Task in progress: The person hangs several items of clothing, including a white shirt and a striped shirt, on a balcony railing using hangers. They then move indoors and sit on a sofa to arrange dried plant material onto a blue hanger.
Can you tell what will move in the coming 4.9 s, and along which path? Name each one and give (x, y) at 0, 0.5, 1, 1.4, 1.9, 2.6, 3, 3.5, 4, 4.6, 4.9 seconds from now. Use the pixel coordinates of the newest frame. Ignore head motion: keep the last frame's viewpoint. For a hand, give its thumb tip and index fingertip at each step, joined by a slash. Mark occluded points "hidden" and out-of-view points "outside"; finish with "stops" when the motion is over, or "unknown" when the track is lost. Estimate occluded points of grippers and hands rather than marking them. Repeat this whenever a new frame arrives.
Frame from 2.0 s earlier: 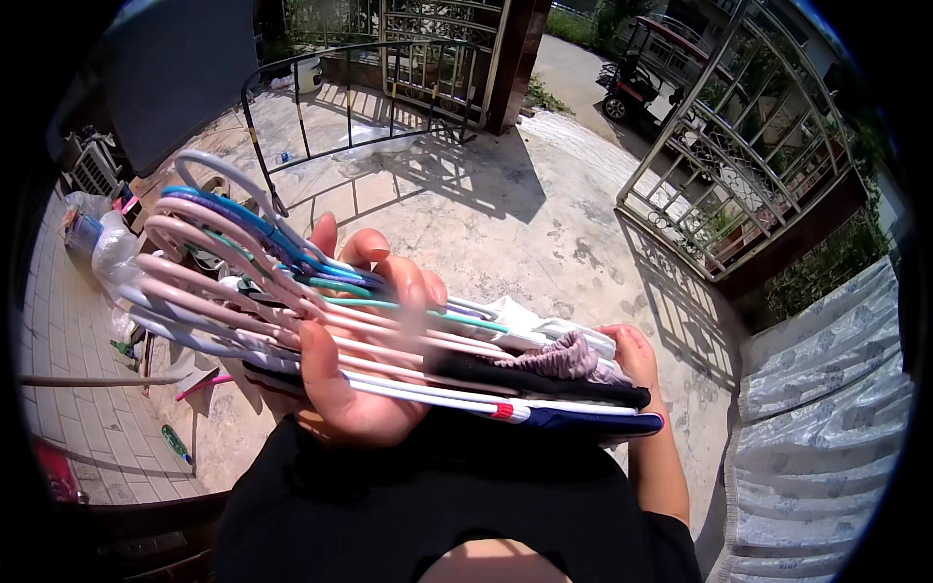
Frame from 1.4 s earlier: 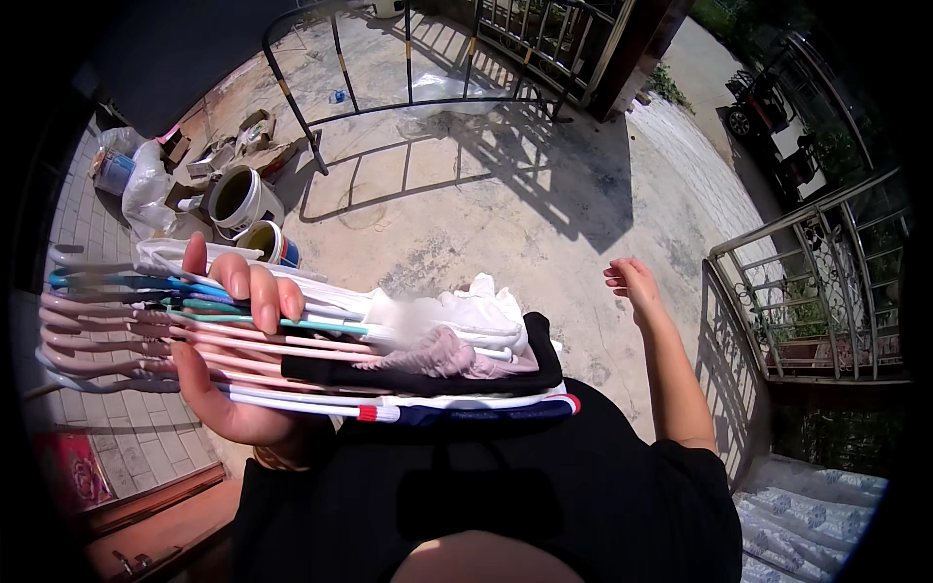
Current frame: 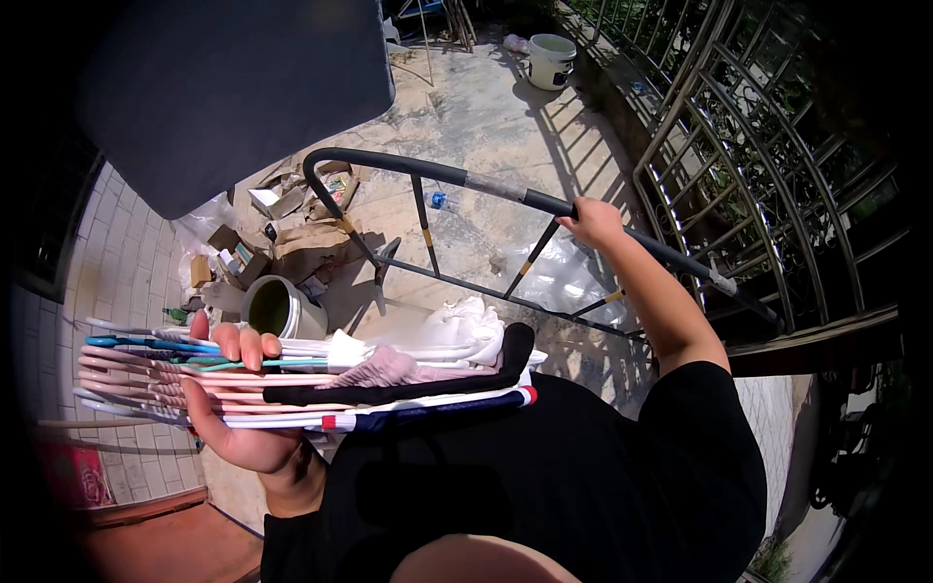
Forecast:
bundle of clothes on hangers: (313, 376) (356, 142) (415, 22) outside outside outside outside outside outside outside outside
black and yellow metal barrier: (525, 255) (568, 189) (630, 128) (650, 110) (654, 127) (641, 112) (629, 32) (629, 32) (629, 32) (629, 32) (652, 96)
large cream shirt on white hanger: hidden hidden hidden hidden hidden hidden (543, 14) outside outside outside outside
left hand: (188, 378)/(203, 308) (291, 126)/(316, 91) (399, 8)/outside outside outside outside outside outside outside outside outside
right hand: (560, 222)/(580, 215) (658, 168)/(672, 166) (685, 135)/(701, 146) (701, 123)/(713, 131) (714, 124)/(725, 136) (695, 116)/(710, 120) outside outside outside outside (659, 85)/(676, 92)

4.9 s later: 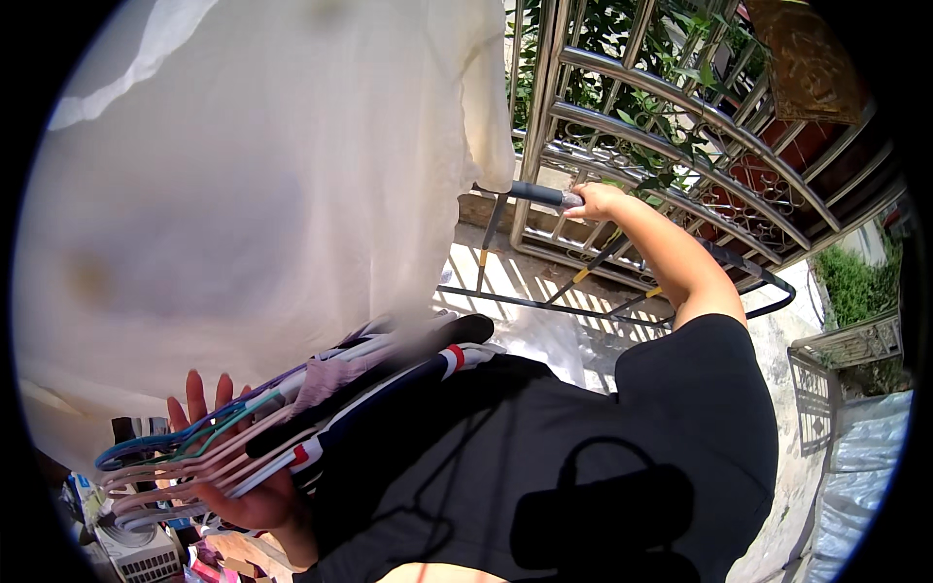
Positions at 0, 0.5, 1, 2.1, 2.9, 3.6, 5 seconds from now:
bundle of clothes on hangers: (292, 423) (300, 432) (300, 428) outside outside outside (151, 536)
black and yellow metal barrier: (590, 259) (587, 244) (569, 223) (552, 246) stops
black and white striped shirt on hanger: hidden hidden hidden outside hidden hidden (86, 232)
purple striped shirt on blue hanger: hidden hidden hidden (289, 409) hidden (39, 230) (39, 230)
left hand: (183, 484)/(175, 395) (184, 490)/(180, 410) (192, 493)/(189, 411) outside/(214, 573) outside outside (142, 534)/(126, 501)
right hand: (567, 217)/(575, 192) (602, 194)/(602, 183) (578, 161)/(578, 152) (317, 445)/(327, 425) unknown

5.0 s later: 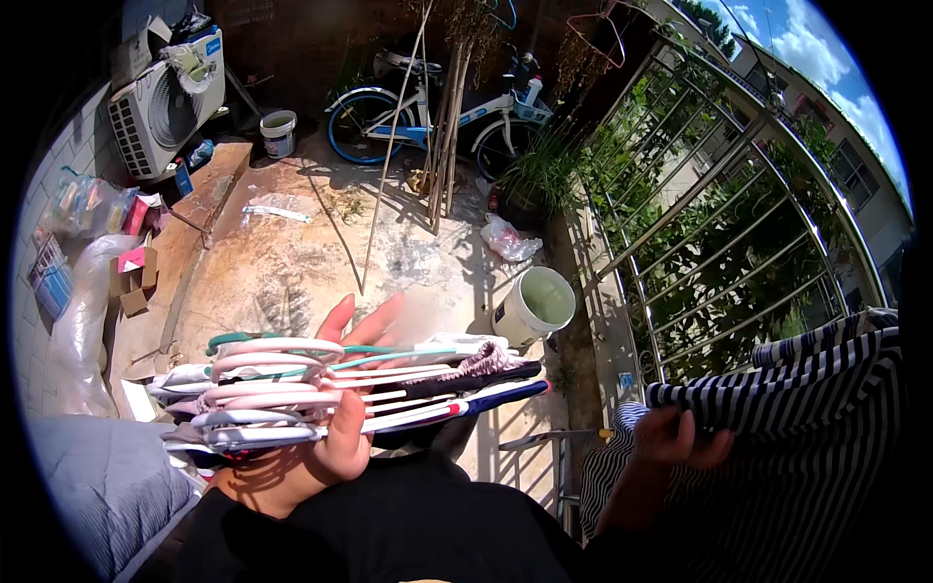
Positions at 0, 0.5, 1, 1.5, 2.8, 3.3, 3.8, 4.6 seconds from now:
bundle of clothes on hangers: (343, 394) (360, 197) (416, 156) (462, 233) (292, 247) (186, 269) (150, 275) (128, 307)
black and white striped shirt on hanger: (780, 452) (762, 548) (762, 548) (762, 548) (762, 548) (762, 548) (762, 548) hidden
white picture-print T-shirt on green hanger: hidden (446, 101) (525, 86) (686, 255) (396, 58) stops
white NEW BRIGHT T-shirt on green hanger: hidden hidden hidden hidden (376, 274) (456, 143) (401, 218) (401, 218)
left hand: (355, 392)/(356, 293) (369, 184)/(399, 153) (417, 143)/(456, 127) (450, 184)/(480, 175) (291, 216)/(336, 180) (183, 233)/(231, 201) (156, 238)/(191, 202) (94, 248)/(109, 205)
right hand: (676, 407)/(699, 415) (454, 235)/(450, 231) (613, 228)/(606, 232) (809, 234)/(804, 241) (451, 256)/(452, 270) outside (269, 168)/(257, 150) unknown

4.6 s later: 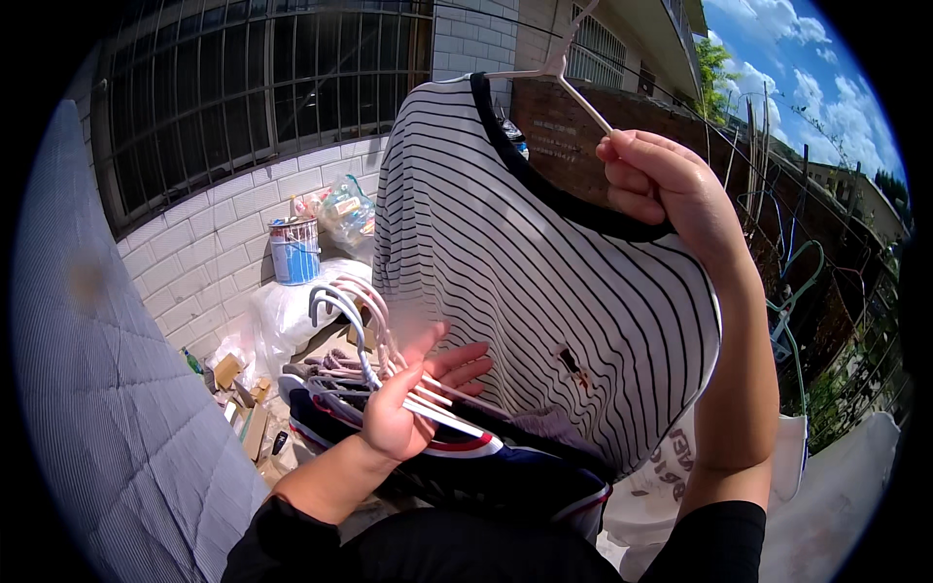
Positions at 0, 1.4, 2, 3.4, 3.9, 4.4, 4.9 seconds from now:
bundle of clothes on hangers: (430, 437) (350, 312) (479, 216) (609, 132) (600, 152) hidden hidden
white thin-striped shirt on pink hanger: (539, 291) (718, 413) stops
navy red-trimmed jersey on hanger: hidden hidden hidden hidden hidden (514, 115) (488, 128)
plain white T-shirt on hanger: hidden hidden hidden hidden hidden (549, 130) (580, 151)
pink trousers on pink hanger: hidden hidden hidden hidden hidden (621, 129) (688, 186)
left hand: (420, 360)/(448, 325) (363, 286)/(370, 273) (494, 214)/(508, 204) (609, 70)/(614, 71) (614, 100)/(614, 102) (565, 72)/(567, 73) (521, 60)/(523, 59)
right hand: (622, 135)/(604, 157) (575, 266)/(600, 240) (539, 233)/(540, 228) (619, 71)/(619, 73) (605, 99)/(605, 105) (665, 121)/(667, 129) (734, 153)/(740, 162)

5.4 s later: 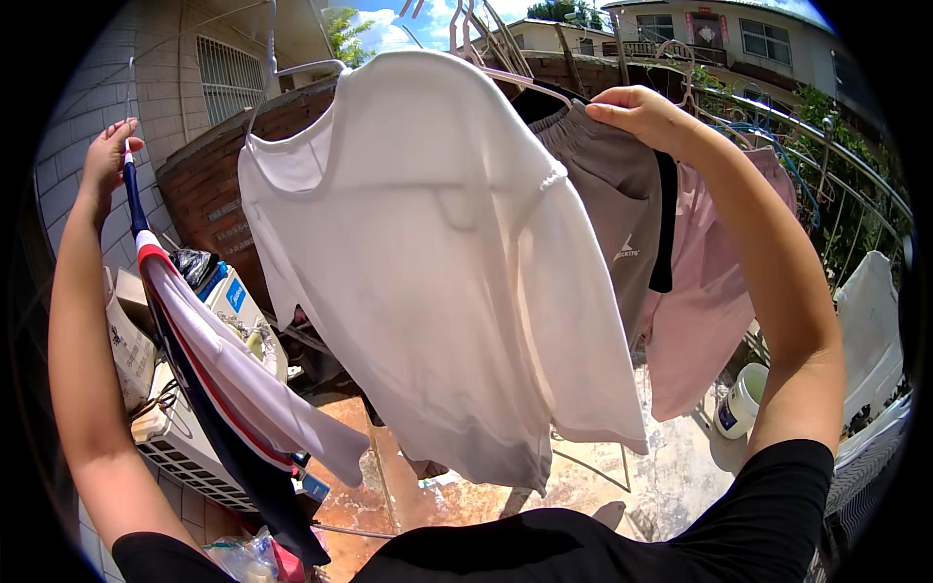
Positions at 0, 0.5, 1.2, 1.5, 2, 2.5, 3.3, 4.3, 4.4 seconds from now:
navy red-trimmed jersey on hanger: (219, 364) (303, 349) (303, 349) (303, 349) hidden hidden hidden hidden hidden
brown trousers on pink hanger: (605, 219) (610, 253) (610, 253) (610, 253) (610, 253) hidden hidden hidden hidden
black garment on pink hanger: (663, 219) (683, 215) (706, 238) (680, 220) (680, 220) (680, 220) hidden hidden hidden
blue and pink hangers with dried plants: (758, 168) (758, 168) (758, 168) (758, 168) (775, 180) (778, 173) (806, 167) (770, 332) (760, 373)
left hand: (134, 121)/(135, 124) (147, 117)/(150, 115) (448, 176)/(419, 148) (702, 442)/(701, 419) (708, 363)/(713, 359) (699, 353)/(707, 350) (750, 322)/(750, 322) (709, 326)/(703, 332) (711, 345)/(715, 355)
right hand: (588, 112)/(588, 118) (633, 108)/(632, 120) (694, 145)/(692, 146) (761, 158)/(767, 142) (785, 156)/(791, 158) (790, 152)/(793, 165) (818, 142)/(818, 144) (778, 358)/(778, 361) (773, 401)/(774, 404)

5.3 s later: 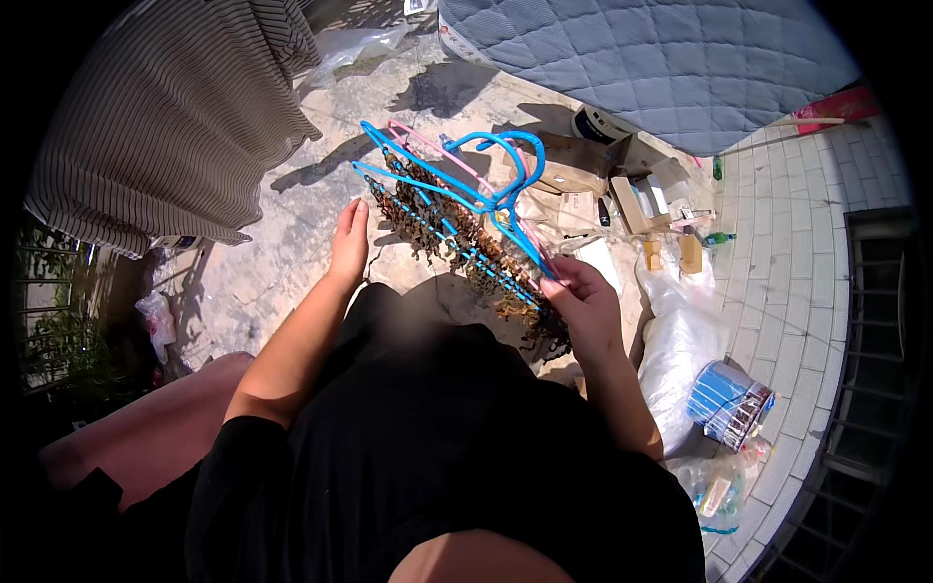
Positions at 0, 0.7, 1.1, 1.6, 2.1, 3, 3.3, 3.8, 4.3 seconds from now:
blue and pink hangers with dried plants: (459, 233) (396, 35) outside outside outside outside outside outside (707, 11)
left hand: (359, 205)/(359, 199) (334, 24)/(342, 26) outside outside outside outside outside outside (715, 4)/(718, 9)
right hand: (544, 282)/(545, 262) (409, 13)/(411, 15) outside outside outside outside outside outside (711, 12)/(711, 15)

